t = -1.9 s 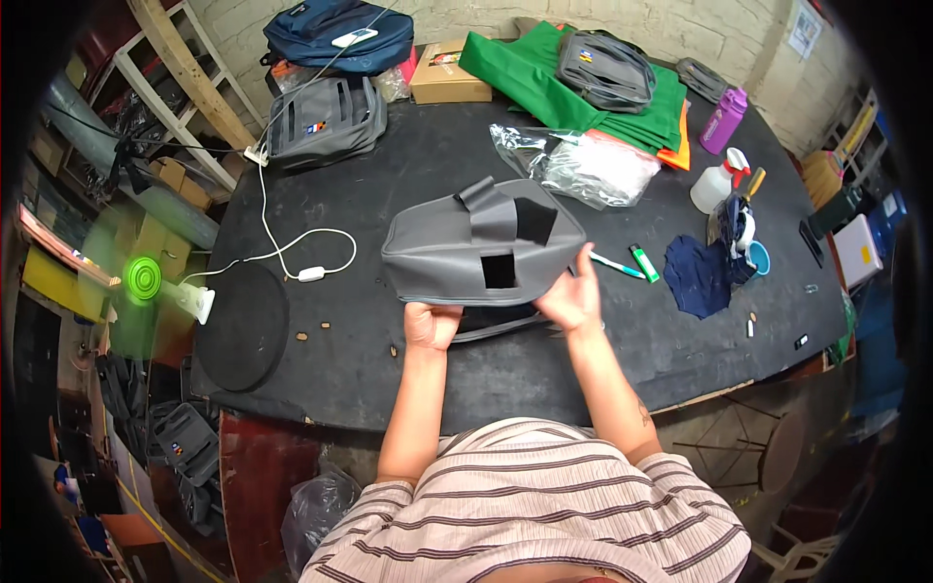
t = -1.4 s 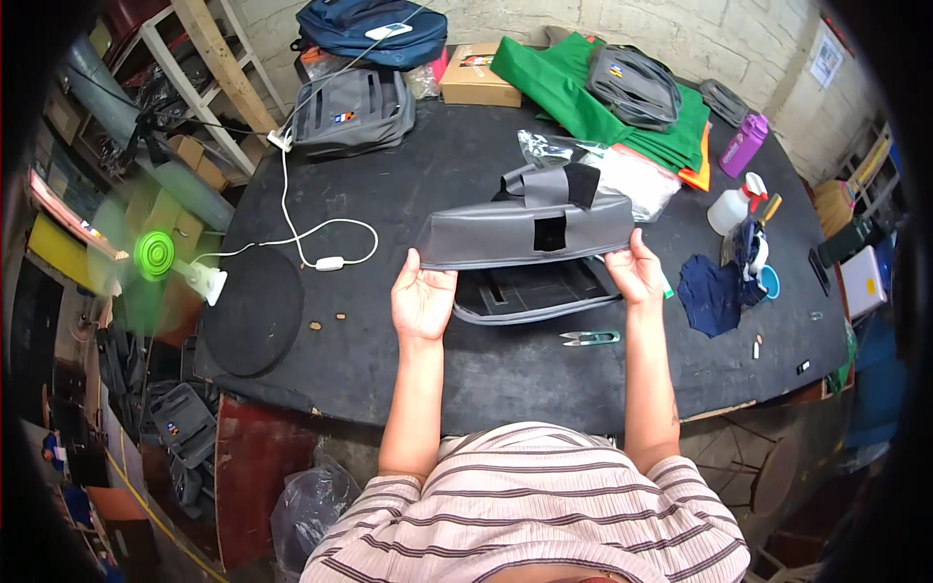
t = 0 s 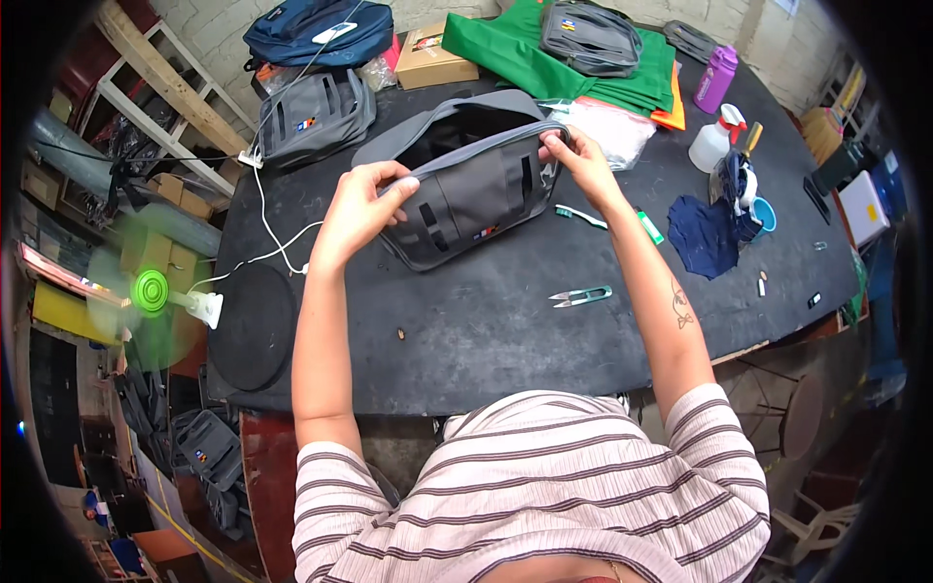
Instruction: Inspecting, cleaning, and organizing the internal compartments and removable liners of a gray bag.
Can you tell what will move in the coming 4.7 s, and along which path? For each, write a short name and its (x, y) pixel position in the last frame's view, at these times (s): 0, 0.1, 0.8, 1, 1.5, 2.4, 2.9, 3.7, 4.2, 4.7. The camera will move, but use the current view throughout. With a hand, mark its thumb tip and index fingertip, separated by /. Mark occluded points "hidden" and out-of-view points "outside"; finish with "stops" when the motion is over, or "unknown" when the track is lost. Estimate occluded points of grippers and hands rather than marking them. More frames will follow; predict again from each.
gray zippered bag with flag patch: (459, 178) (467, 183) (457, 173) (455, 174) (454, 175) (453, 175) (455, 178) (458, 193) (478, 213) (472, 217)
green lighter: (650, 227) (650, 227) (614, 205) (524, 245) (491, 253) (492, 255) (499, 246) (581, 238) stops
left hand: (418, 186)/(413, 185) (435, 204)/(429, 201) (434, 185)/(440, 153) (430, 191)/(434, 147) (433, 190)/(437, 148) (426, 190)/(429, 149) (422, 196)/(427, 154) (400, 240)/(424, 203) (488, 255)/(497, 254) (537, 278)/(539, 275)
right hand: (544, 140)/(544, 142) (555, 148)/(559, 141) (614, 211)/(620, 203) (504, 255)/(519, 241) (479, 263)/(489, 247) (478, 267)/(493, 253) (481, 256)/(501, 243) (557, 236)/(581, 193) (569, 214)/(564, 198) (569, 232)/(566, 231)

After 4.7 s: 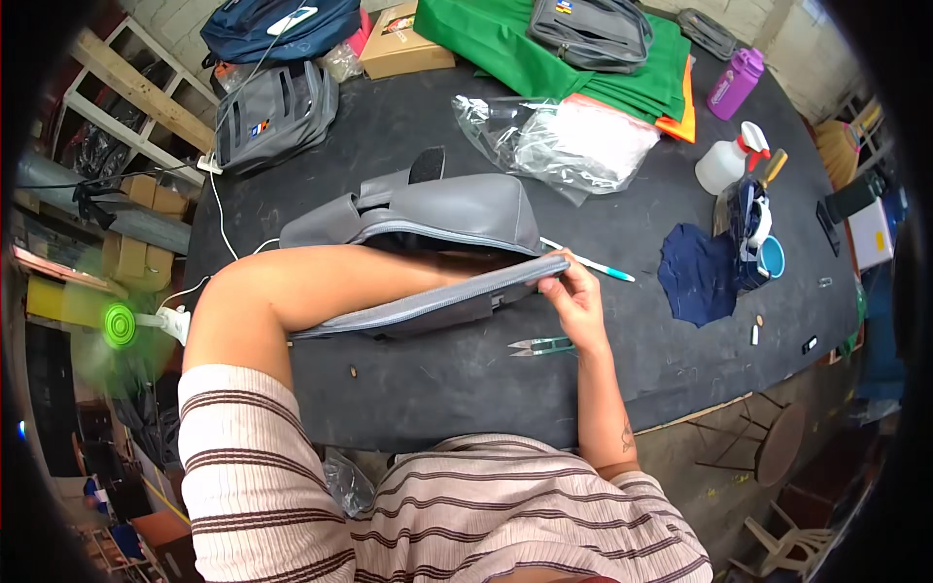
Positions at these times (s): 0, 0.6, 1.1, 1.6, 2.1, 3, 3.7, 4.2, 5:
gray zippered bag with flag patch: (430, 245) (397, 250) (414, 264) (427, 260) (405, 242) (420, 256) (443, 286) (391, 292) (417, 239)
left hand: (504, 310)/(508, 304) (468, 290)/(475, 294) (405, 301)/(401, 298) (440, 245)/(449, 253) (530, 278)/(564, 247) (597, 245)/(590, 230) (381, 237)/(359, 248) (321, 244)/(318, 261) (347, 276)/(352, 274)
right hand: (537, 280)/(535, 276) (529, 265)/(527, 258) (535, 269)/(530, 259) (544, 260)/(545, 251) (551, 261)/(547, 265) (612, 250)/(604, 237) (582, 263)/(593, 267) (440, 228)/(426, 212) (401, 234)/(396, 214)

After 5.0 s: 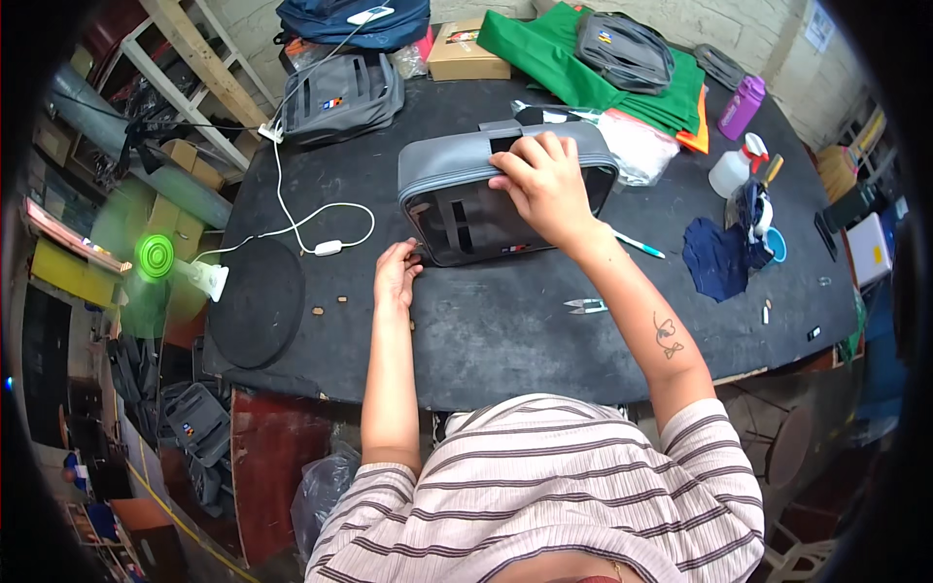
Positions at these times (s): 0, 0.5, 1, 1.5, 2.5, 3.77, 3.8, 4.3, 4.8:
gray zippered bag with flag patch: (499, 197) (517, 188) (523, 190) (546, 195) (536, 182) (526, 234) (525, 235) (539, 258) (525, 257)
left hand: (409, 242)/(413, 242) (435, 132)/(436, 128) (533, 153)/(503, 145) (507, 149)/(510, 136) (515, 188)/(545, 196) (480, 192)/(547, 203) (480, 191)/(548, 205) (494, 207)/(564, 233) (514, 175)/(541, 179)
right hand: (499, 180)/(499, 162) (641, 238)/(639, 233) (638, 276)/(637, 273) (644, 261)/(643, 259) (571, 198)/(575, 195) (530, 229)/(529, 204) (529, 222)/(526, 202) (503, 94)/(515, 101) (555, 252)/(558, 245)

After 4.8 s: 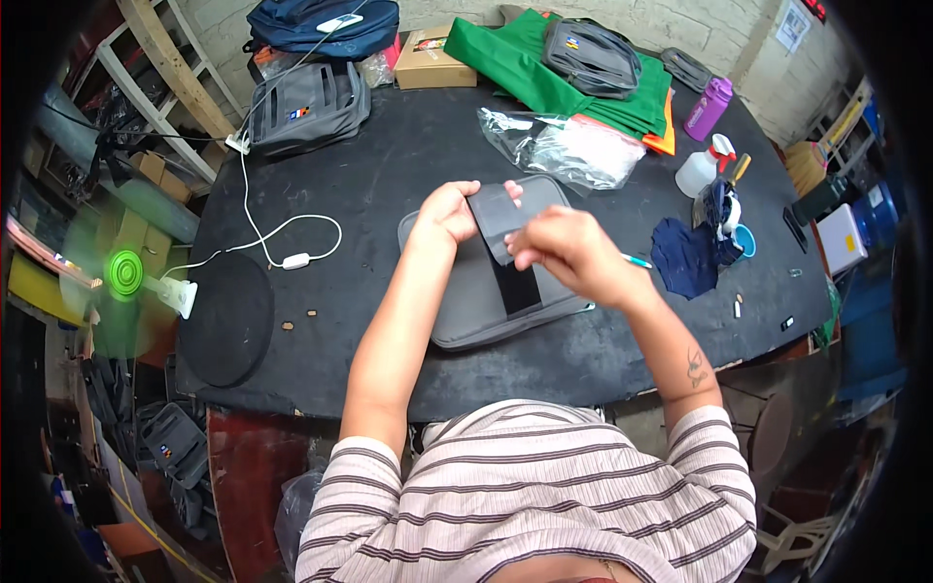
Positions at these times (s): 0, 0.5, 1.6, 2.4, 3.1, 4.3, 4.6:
gray zippered bag with flag patch: (493, 265) (500, 260) (476, 221) (472, 222) (471, 221) (475, 178) (430, 209)
green lighter: (599, 258) (599, 258) (599, 258) (554, 266) (518, 272) (600, 282) (611, 286)
left hand: (479, 184)/(507, 187) (480, 181)/(501, 183) (432, 144)/(459, 148) (476, 229)/(498, 236) (466, 232)/(495, 232) (438, 148)/(444, 191) (371, 176)/(371, 171)
right hand: (523, 260)/(526, 253) (516, 309)/(526, 300) (500, 256)/(519, 216) (546, 277)/(552, 257) (501, 275)/(516, 267) (592, 284)/(598, 272) (574, 275)/(591, 250)

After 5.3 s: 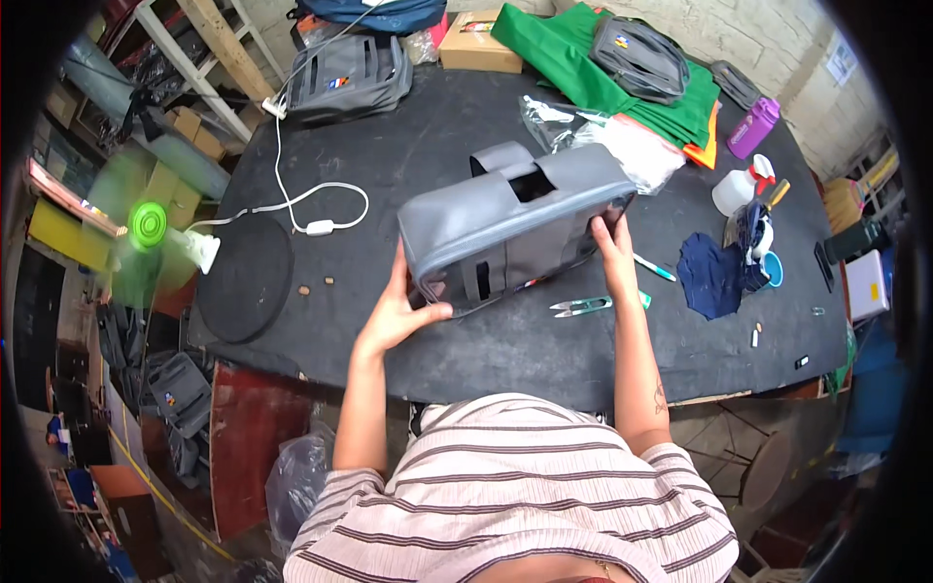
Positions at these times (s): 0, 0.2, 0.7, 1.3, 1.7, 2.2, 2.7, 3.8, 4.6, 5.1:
gray zippered bag with flag patch: (515, 230) (476, 218) (391, 249) (193, 422) (175, 387) stops
gray zippered bag with flag patch: (639, 60) (639, 60) (639, 60) (639, 60) (639, 60) (639, 60) (634, 51) (527, 177) (512, 178) (525, 170)
left hand: (451, 311)/(409, 234) (402, 271)/(381, 230) (300, 303)/(315, 290) (211, 491)/(205, 472) (253, 306)/(231, 317) (540, 272)/(533, 237) (541, 275)/(533, 242) (462, 202)/(478, 177) (477, 162)/(484, 167) (526, 119)/(515, 100)
right hand: (594, 219)/(603, 197) (589, 191)/(575, 178) (501, 189)/(475, 185) (521, 227)/(499, 236) (533, 246)/(518, 255) (623, 96)/(627, 93) (648, 50)/(659, 53) (611, 236)/(611, 189) (593, 266)/(575, 253) (684, 217)/(681, 206)

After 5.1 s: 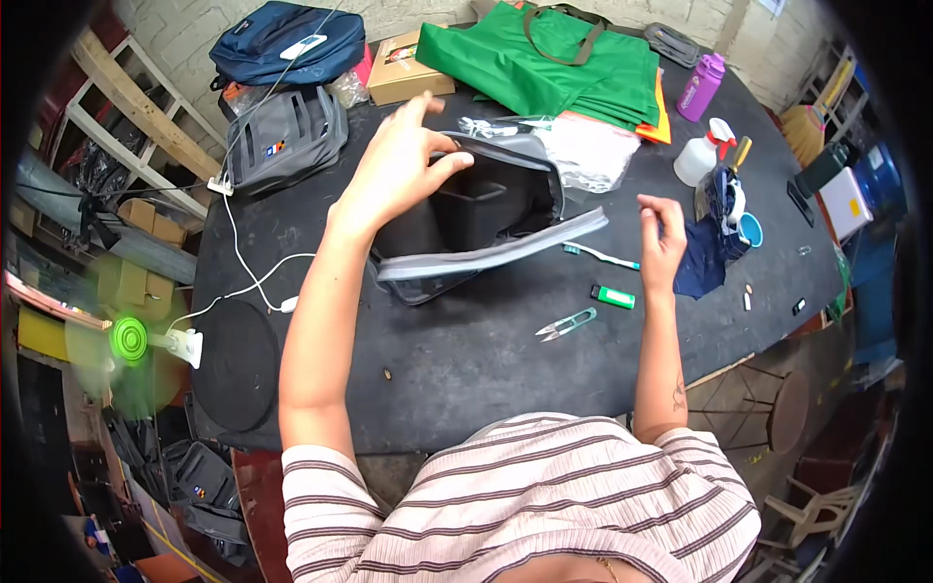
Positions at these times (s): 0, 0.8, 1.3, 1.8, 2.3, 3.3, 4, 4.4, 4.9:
gray zippered bag with flag patch: (474, 216) (489, 238) (480, 248) (477, 261) (496, 284) (474, 283) (477, 300) (482, 299) (488, 282)
white and teal toothbrush: (605, 258) (513, 193) (514, 205) (530, 190) (612, 284) stops
left hand: (463, 161)/(447, 143) (491, 159)/(485, 169) (488, 161)/(482, 173) (489, 160)/(482, 140) (452, 301)/(466, 257) (405, 193)/(404, 171) (465, 270)/(471, 253) (466, 315)/(472, 305) (474, 312)/(470, 305)
right hand: (648, 212)/(643, 202) (549, 189)/(560, 174) (551, 205)/(559, 196) (567, 201)/(575, 199) (638, 272)/(643, 252) (598, 376)/(576, 373) (602, 372)/(574, 364) (589, 375)/(563, 362) (605, 329)/(599, 305)

